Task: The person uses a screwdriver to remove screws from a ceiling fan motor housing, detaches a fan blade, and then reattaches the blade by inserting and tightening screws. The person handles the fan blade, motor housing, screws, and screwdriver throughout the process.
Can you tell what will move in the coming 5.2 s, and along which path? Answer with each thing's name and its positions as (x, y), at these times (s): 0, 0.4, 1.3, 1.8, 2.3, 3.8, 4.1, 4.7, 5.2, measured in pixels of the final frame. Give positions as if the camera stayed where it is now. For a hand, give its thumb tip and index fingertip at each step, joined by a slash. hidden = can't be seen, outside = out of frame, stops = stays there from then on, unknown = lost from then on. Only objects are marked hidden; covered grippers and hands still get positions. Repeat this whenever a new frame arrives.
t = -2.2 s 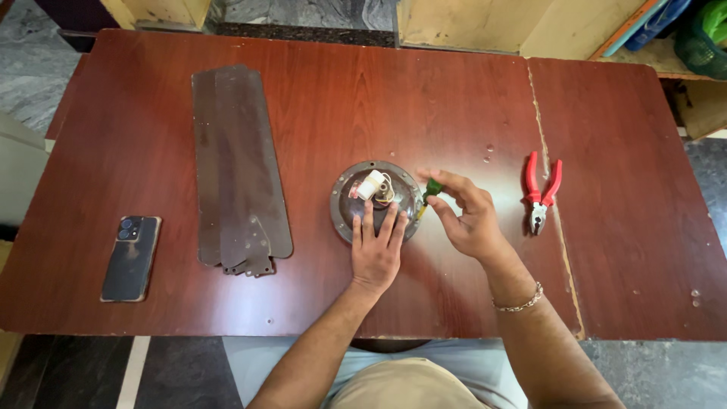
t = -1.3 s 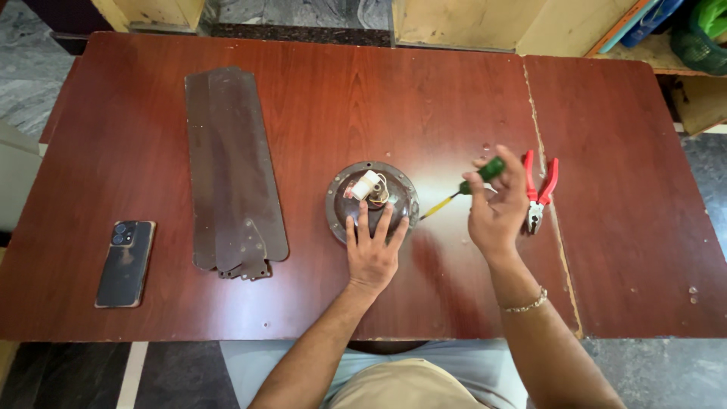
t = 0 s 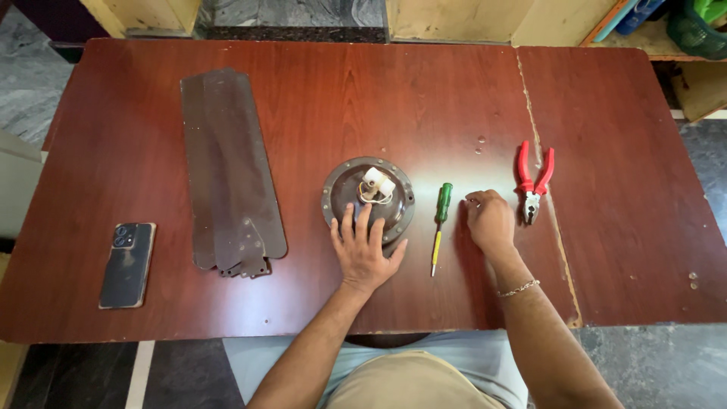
green-handled screwdriver: (440, 225) (440, 225) (440, 225) (441, 223) (440, 187) (418, 194) (420, 195) (423, 198) (415, 199)
small dark screw: (466, 201) (414, 208) (403, 219) (405, 220) (405, 220) hidden hidden hidden hidden
left hand: (403, 240)/(382, 221) (400, 238)/(377, 216) (400, 239)/(379, 217) (407, 248)/(401, 229) (408, 248)/(404, 222) (406, 248)/(402, 223) (396, 237)/(390, 215) (395, 235)/(366, 202) (396, 232)/(365, 201)
right hand: (468, 202)/(469, 199) (419, 210)/(416, 207) (407, 221)/(409, 215) (436, 207)/(452, 199) (448, 182)/(476, 147) (414, 200)/(426, 182) (414, 195)/(430, 184) (423, 196)/(434, 177) (410, 203)/(419, 179)

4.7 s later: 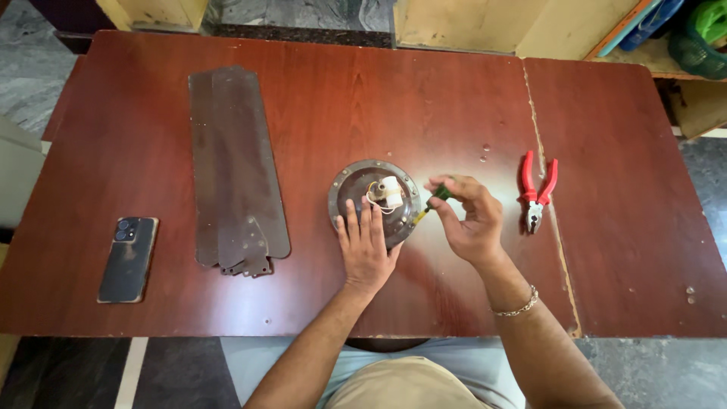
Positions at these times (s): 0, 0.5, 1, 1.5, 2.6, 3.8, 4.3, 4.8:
left hand: (401, 238)/(373, 204) (402, 235)/(372, 203) (402, 237)/(373, 203) (402, 236)/(373, 203) (402, 236)/(374, 203) (394, 236)/(378, 176) stops
right hand: (433, 200)/(445, 181) (420, 206)/(431, 182) (430, 199)/(444, 180) (431, 204)/(434, 180) (430, 196)/(436, 173) (432, 205)/(426, 190) (442, 200)/(447, 179) (434, 201)/(435, 181)

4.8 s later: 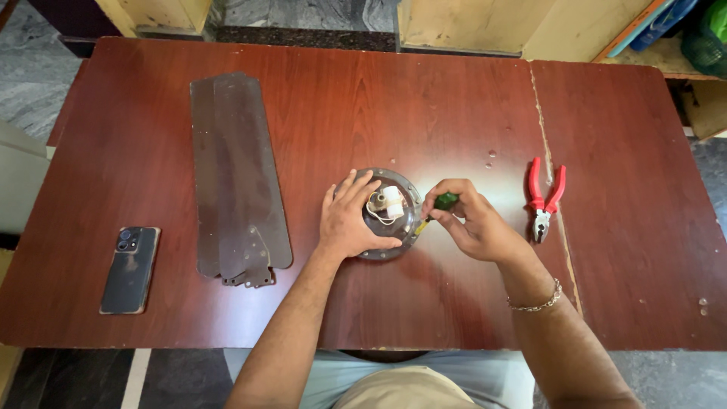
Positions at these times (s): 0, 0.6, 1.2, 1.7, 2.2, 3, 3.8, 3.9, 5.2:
green-handled screwdriver: (436, 210) (431, 224) (463, 216) (442, 239) (431, 244) (427, 235) (417, 237) (412, 243) (425, 226)
left hand: (394, 245)/(377, 184) (396, 247)/(378, 185) (401, 241)/(365, 188) (400, 258)/(366, 192) (402, 257)/(364, 194) (402, 257)/(366, 192) (399, 260)/(365, 189) (398, 263)/(364, 190) (397, 262)/(363, 213)
right hand: (434, 213)/(435, 194) (425, 226)/(431, 207) (462, 214)/(483, 192) (439, 239)/(454, 219) (426, 245)/(437, 227) (421, 229)/(432, 206) (439, 207)/(428, 220) (428, 225)/(420, 232) (431, 213)/(438, 199)

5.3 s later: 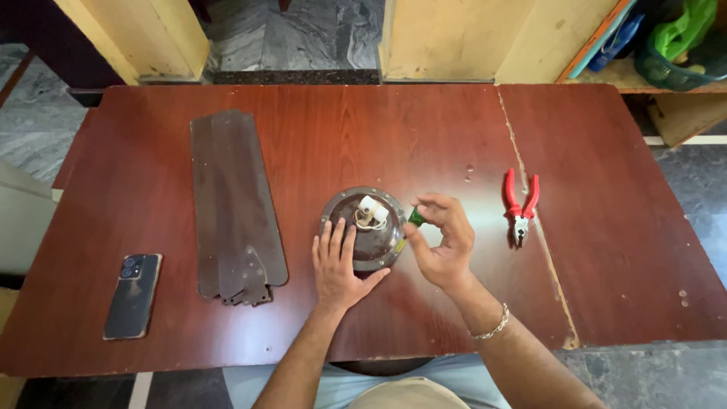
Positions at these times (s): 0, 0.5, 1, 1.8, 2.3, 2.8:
green-handled screwdriver: (410, 227) (408, 230) (408, 230) (410, 232) (418, 238) (450, 244)
left hand: (386, 270)/(351, 226) (386, 272)/(353, 228) (388, 274)/(355, 229) (385, 272)/(361, 237) (396, 260)/(392, 253) (398, 260)/(390, 256)
right hand: (406, 226)/(422, 215) (403, 226)/(411, 216) (407, 228)/(413, 210) (421, 223)/(420, 213) (426, 230)/(426, 212) (477, 225)/(486, 211)

